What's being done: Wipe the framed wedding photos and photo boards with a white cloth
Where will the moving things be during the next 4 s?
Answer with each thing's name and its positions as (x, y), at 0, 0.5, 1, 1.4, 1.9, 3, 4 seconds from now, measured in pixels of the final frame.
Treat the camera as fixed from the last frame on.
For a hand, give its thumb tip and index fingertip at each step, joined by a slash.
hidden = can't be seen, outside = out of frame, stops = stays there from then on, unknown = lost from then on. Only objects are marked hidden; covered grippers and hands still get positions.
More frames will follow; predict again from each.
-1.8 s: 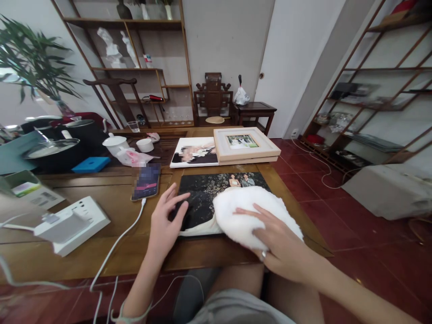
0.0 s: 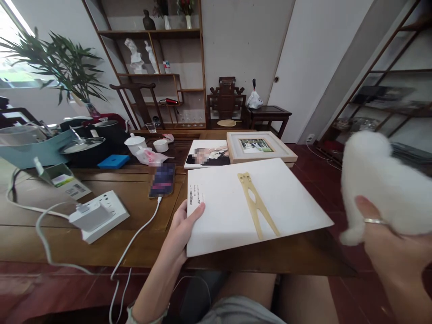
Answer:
fluffy white cloth: (383, 187) (300, 209) (291, 210) (291, 211) (288, 217) (271, 188) (292, 219)
dark wedding photo board with white back and stand: (251, 203) (243, 212) (239, 207) stops
left hand: (207, 204)/(202, 197) (210, 205)/(205, 202) (210, 215)/(194, 196) (212, 214)/(201, 201) (216, 217)/(212, 198) stops
right hand: (347, 209)/(357, 210) (302, 234)/(289, 236) (289, 233)/(274, 230) (285, 231)/(271, 229) (291, 244)/(279, 247) (273, 208)/(265, 211) (299, 245)/(283, 248)

